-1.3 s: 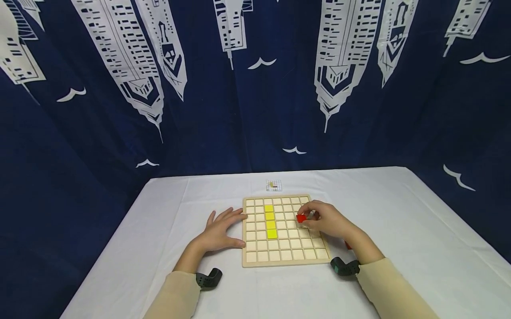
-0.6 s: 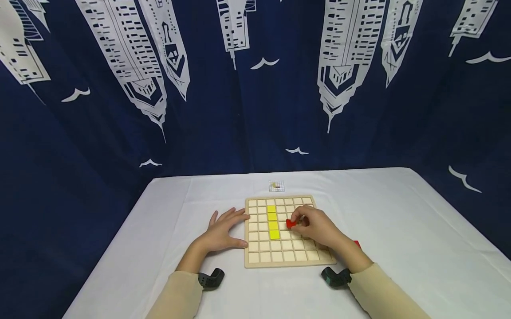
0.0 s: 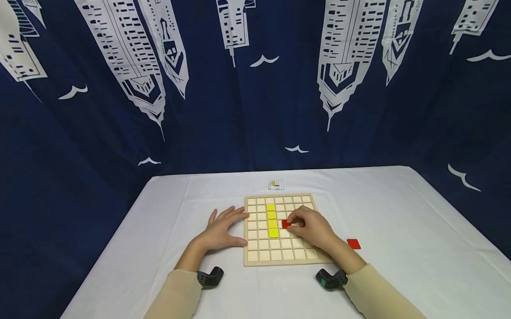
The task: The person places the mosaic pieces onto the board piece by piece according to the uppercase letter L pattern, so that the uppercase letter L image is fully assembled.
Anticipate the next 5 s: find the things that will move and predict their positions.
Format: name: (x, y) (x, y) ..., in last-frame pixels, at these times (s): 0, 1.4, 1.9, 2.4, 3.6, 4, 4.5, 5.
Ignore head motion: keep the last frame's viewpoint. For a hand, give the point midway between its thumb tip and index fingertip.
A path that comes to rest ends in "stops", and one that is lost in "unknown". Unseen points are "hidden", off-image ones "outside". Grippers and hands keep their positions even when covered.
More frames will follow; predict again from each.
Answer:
red square mosaic tile: (354, 244) (354, 244) (354, 244) (354, 244) (351, 240) (346, 237) (324, 230) (302, 230)
right hand: (294, 226) (297, 221) (324, 222) (343, 230) (352, 243) (347, 238) (326, 232) (304, 232)

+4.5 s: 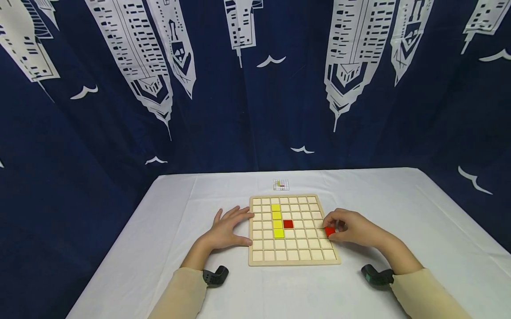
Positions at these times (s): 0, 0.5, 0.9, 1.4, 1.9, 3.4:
red square mosaic tile: (330, 231) (307, 231) (293, 231) (289, 232) stops
right hand: (332, 234) (310, 233) (295, 234) (291, 231) (297, 224) (304, 221)

